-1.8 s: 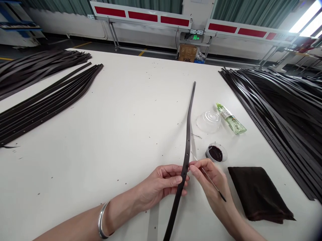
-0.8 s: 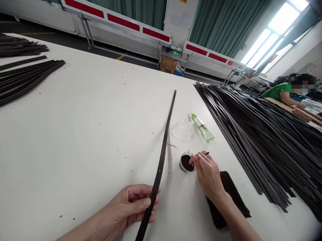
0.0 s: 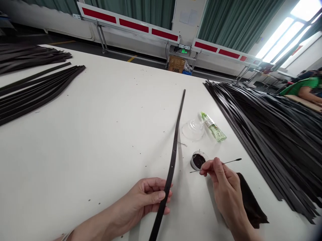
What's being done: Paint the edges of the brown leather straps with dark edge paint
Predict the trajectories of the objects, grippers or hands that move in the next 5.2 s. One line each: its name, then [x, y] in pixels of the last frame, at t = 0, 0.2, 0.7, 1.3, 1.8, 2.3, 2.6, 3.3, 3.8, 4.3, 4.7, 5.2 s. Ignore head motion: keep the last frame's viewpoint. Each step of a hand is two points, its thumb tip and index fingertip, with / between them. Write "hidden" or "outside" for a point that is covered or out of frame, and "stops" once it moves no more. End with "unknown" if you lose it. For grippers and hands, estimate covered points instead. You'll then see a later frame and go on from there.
thin metal paint applicator: [216, 165] [202, 184] [201, 197] [199, 199] [197, 200] [197, 201] [197, 189] [223, 158] [211, 156] [224, 157] [205, 186] [201, 197]
right hand: [216, 162]/[205, 172] [201, 181]/[189, 189] [191, 194]/[179, 198] [187, 195]/[175, 199] [186, 195]/[173, 198] [187, 197]/[174, 198] [188, 180]/[184, 181] [213, 155]/[205, 156] [205, 155]/[203, 164] [217, 156]/[209, 164] [203, 183]/[190, 190] [191, 193]/[178, 199]

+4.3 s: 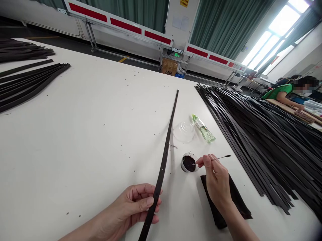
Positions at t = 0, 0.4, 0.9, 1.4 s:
dark brown leather strap: [165, 157] [162, 162] stops
thin metal paint applicator: [211, 160] [192, 191] [188, 202] [185, 204]
right hand: [205, 158]/[198, 167] [190, 188]/[178, 195] [178, 199]/[164, 206] [174, 199]/[161, 206]

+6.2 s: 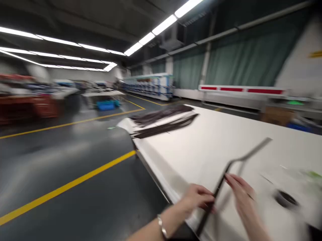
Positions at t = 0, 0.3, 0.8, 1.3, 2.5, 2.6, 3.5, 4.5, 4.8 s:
dark brown leather strap: [223, 176] [234, 173] [250, 169] [254, 168] [259, 163] stops
thin metal paint applicator: [242, 189] [257, 190] [267, 188] [267, 187] [316, 186] [313, 188] [321, 189] [279, 184] [278, 183]
left hand: [212, 192]/[213, 192] [223, 186]/[224, 193] [237, 183]/[239, 186] [235, 183]/[238, 185] [252, 179]/[255, 181] [250, 179]/[254, 181] [251, 176]/[253, 178] stops
right hand: [223, 171]/[224, 168] [237, 172]/[237, 176] [250, 174]/[252, 177] [252, 177]/[255, 178] [308, 181]/[299, 190] [303, 181]/[297, 191] [320, 185]/[303, 189] [269, 183]/[258, 175] [268, 182]/[258, 175]

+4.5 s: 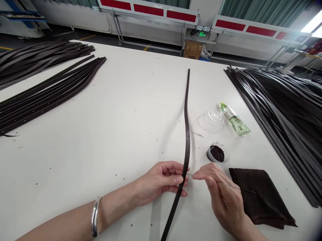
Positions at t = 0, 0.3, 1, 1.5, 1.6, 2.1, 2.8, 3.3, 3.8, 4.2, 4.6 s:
thin metal paint applicator: [222, 184] [222, 184] [219, 185] [218, 185] [226, 186] [217, 168] [234, 148] [232, 148] [230, 165] [223, 184] [222, 184]
left hand: [187, 180]/[188, 173] [186, 180]/[188, 175] [187, 179]/[188, 175] [187, 179]/[189, 174] [186, 178]/[190, 172] [186, 183]/[191, 181] [187, 181]/[190, 177] [187, 181]/[190, 177] [187, 178]/[189, 172] stops
right hand: [208, 180]/[196, 182] [208, 180]/[196, 182] [204, 180]/[193, 182] [206, 182]/[193, 184] [215, 179]/[199, 180] [195, 156]/[198, 157] [227, 146]/[221, 155] [225, 146]/[219, 155] [227, 163]/[213, 170] [211, 181]/[199, 184] [209, 180]/[197, 182]

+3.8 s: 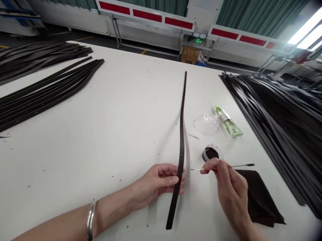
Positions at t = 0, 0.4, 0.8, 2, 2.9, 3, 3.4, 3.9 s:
dark brown leather strap: [182, 139] [182, 141] [182, 141] [183, 142] [171, 154] [169, 155] [164, 160] [164, 189]
thin metal paint applicator: [222, 167] [215, 186] [215, 186] [210, 190] hidden hidden hidden hidden
right hand: [219, 165]/[207, 173] [205, 183]/[193, 186] [202, 183]/[191, 184] [199, 185]/[188, 188] unknown

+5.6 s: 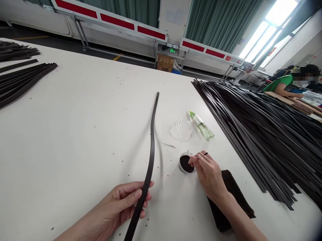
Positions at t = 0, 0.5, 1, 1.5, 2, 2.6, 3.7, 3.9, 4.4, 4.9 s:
dark brown leather strap: [151, 161] [151, 162] [151, 162] [150, 171] [151, 176] [151, 175] [152, 175] [151, 177] [152, 177] [155, 167]
thin metal paint applicator: [198, 159] [205, 158] [205, 159] [202, 163] [183, 200] [180, 200] [186, 196] [177, 182] [191, 158] [202, 160]
left hand: [145, 189]/[151, 186] [146, 193]/[153, 185] [146, 196]/[152, 186] [147, 202]/[154, 190] [147, 207]/[154, 192] [148, 208]/[156, 191] [147, 204]/[156, 190] [146, 206]/[156, 189] [144, 215]/[151, 206] [147, 205]/[153, 199]
right hand: [193, 159]/[191, 168] [200, 157]/[194, 166] [202, 157]/[195, 165] [199, 162]/[191, 171] [174, 197]/[160, 205] [171, 198]/[155, 204] [180, 193]/[163, 197] [168, 176]/[162, 178] [184, 154]/[179, 146] [195, 158]/[193, 168]

